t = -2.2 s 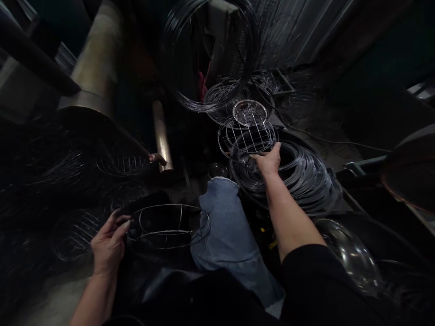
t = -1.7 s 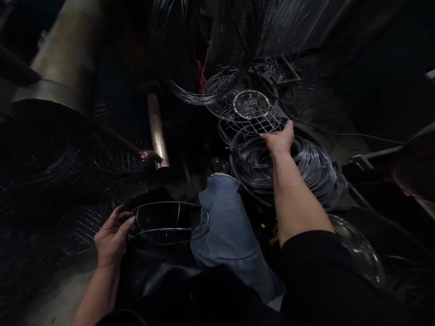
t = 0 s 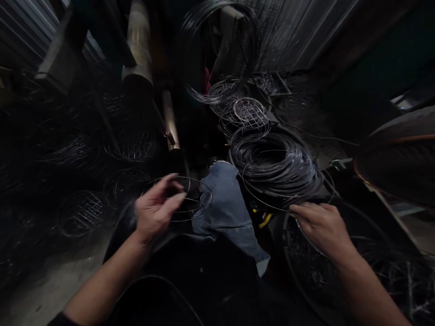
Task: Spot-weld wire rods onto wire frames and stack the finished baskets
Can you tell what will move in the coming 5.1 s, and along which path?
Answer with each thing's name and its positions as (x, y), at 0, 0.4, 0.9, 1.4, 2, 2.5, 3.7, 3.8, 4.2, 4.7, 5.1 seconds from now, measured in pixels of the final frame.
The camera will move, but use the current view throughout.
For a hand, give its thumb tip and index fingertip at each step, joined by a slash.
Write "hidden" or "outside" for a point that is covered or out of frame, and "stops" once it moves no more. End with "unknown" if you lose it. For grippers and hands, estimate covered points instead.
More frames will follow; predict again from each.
round wire basket: (178, 199) (178, 199) (178, 199) (178, 199) (180, 203) (170, 176) (175, 153) (175, 153) (174, 152) (176, 153) (183, 156)
thin wire ring: (287, 184) (291, 182) (303, 197) (274, 214) (173, 217) (161, 176) (166, 147) (166, 147) (166, 146) (170, 149) (180, 153)
left hand: (182, 194)/(174, 175) (252, 188)/(252, 183) (271, 200)/(265, 186) (227, 218)/(229, 200) (155, 215)/(145, 189) (148, 184)/(139, 164) (154, 161)/(152, 153) (154, 160)/(152, 151) (155, 160)/(152, 151) (170, 177)/(159, 162) (190, 172)/(168, 156)
right hand: (299, 211)/(289, 209) (296, 211)/(286, 208) (343, 197)/(343, 197) (289, 175)/(289, 161) (155, 172)/(149, 169) (173, 166)/(175, 163) (184, 140)/(188, 140) (184, 139)/(188, 139) (184, 138)/(187, 138) (201, 147)/(205, 137) (197, 160)/(201, 158)

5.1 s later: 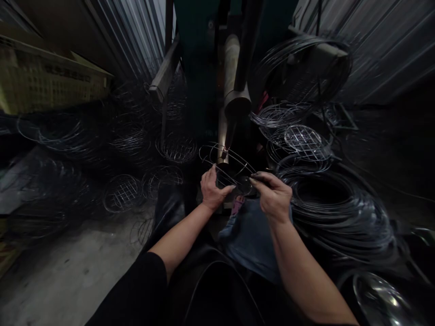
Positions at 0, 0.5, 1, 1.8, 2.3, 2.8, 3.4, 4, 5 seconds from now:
left hand: (233, 186)/(216, 164) (229, 180)/(216, 162) (230, 181)/(217, 163) (226, 173)/(220, 165) (222, 171)/(221, 171) (219, 166)/(220, 168) (223, 173)/(223, 176) (216, 163)/(224, 174) (228, 185)/(218, 164)
right hand: (252, 178)/(256, 176) (242, 171)/(240, 170) (243, 172)/(243, 170) (236, 162)/(235, 165) (245, 184)/(244, 185) (236, 166)/(235, 169) (247, 199)/(246, 197) (238, 173)/(236, 174) (247, 187)/(247, 185)

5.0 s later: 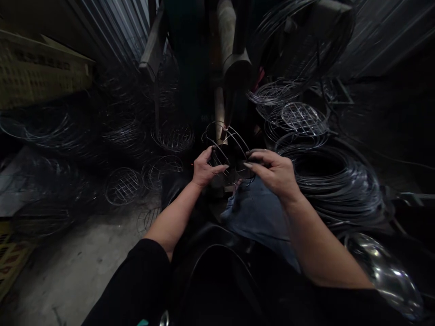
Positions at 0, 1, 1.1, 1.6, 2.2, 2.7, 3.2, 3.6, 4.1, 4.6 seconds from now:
thin wire ring: (230, 150) (229, 150) (229, 150) (229, 151) (223, 145) (225, 144) (228, 143) (226, 146) (224, 143) (231, 148)
right hand: (248, 164)/(248, 162) (252, 173)/(250, 169) (252, 173)/(250, 169) (253, 168)/(248, 165) (247, 163)/(245, 161) (250, 165)/(248, 165) (250, 165)/(249, 164) (239, 149)/(236, 149) (231, 135)/(230, 139) (249, 170)/(246, 166)

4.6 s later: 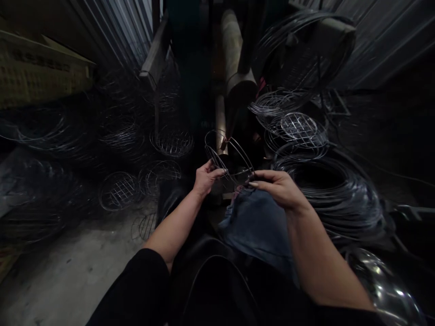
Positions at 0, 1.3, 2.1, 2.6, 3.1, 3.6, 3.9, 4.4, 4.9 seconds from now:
round wire basket: (230, 161) (228, 164) (225, 157) (226, 157) (225, 160) (226, 154) (225, 157) (227, 161) (224, 182)
thin wire ring: (232, 159) (230, 162) (227, 155) (228, 155) (227, 158) (227, 152) (226, 155) (228, 159) (226, 179)
left hand: (225, 170)/(221, 162) (223, 167)/(219, 165) (221, 161)/(219, 160) (221, 162)/(221, 163) (218, 160)/(218, 165) (215, 152)/(221, 160) (214, 154)/(221, 164) (215, 154)/(220, 166) (223, 187)/(215, 182)
right hand: (250, 184)/(247, 178) (238, 175)/(242, 169) (230, 165)/(237, 160) (227, 160)/(234, 155) (240, 175)/(240, 164) (238, 150)/(241, 147) (237, 148)/(240, 145) (233, 151)/(239, 145) (252, 215)/(250, 208)

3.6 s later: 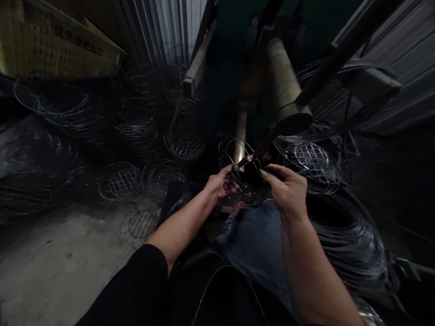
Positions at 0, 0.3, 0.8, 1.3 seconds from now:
round wire basket: (243, 171) (242, 173) (243, 178) (235, 198)
thin wire ring: (245, 169) (243, 171) (245, 176) (237, 195)
left hand: (231, 166)/(235, 175) (229, 167)/(233, 178) (231, 167)/(232, 180) (233, 203)/(225, 196)
right hand: (261, 171)/(263, 168) (260, 169)/(262, 167) (256, 171)/(261, 166) (264, 241)/(263, 233)

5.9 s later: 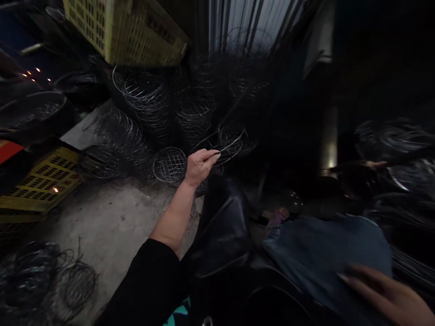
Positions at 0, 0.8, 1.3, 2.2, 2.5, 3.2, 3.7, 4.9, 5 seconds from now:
round wire basket: (223, 147) (312, 219) (299, 220) (312, 214) (319, 211) (319, 211) (319, 211) (304, 204) (321, 201)
thin wire ring: hidden hidden hidden outside outside outside hidden (347, 198) (342, 194)
left hand: (219, 156)/(219, 153) (296, 213)/(302, 184) (288, 211)/(283, 181) (299, 212)/(300, 177) (432, 283)/(400, 242) outside outside (288, 204)/(293, 178) (295, 197)/(307, 171)

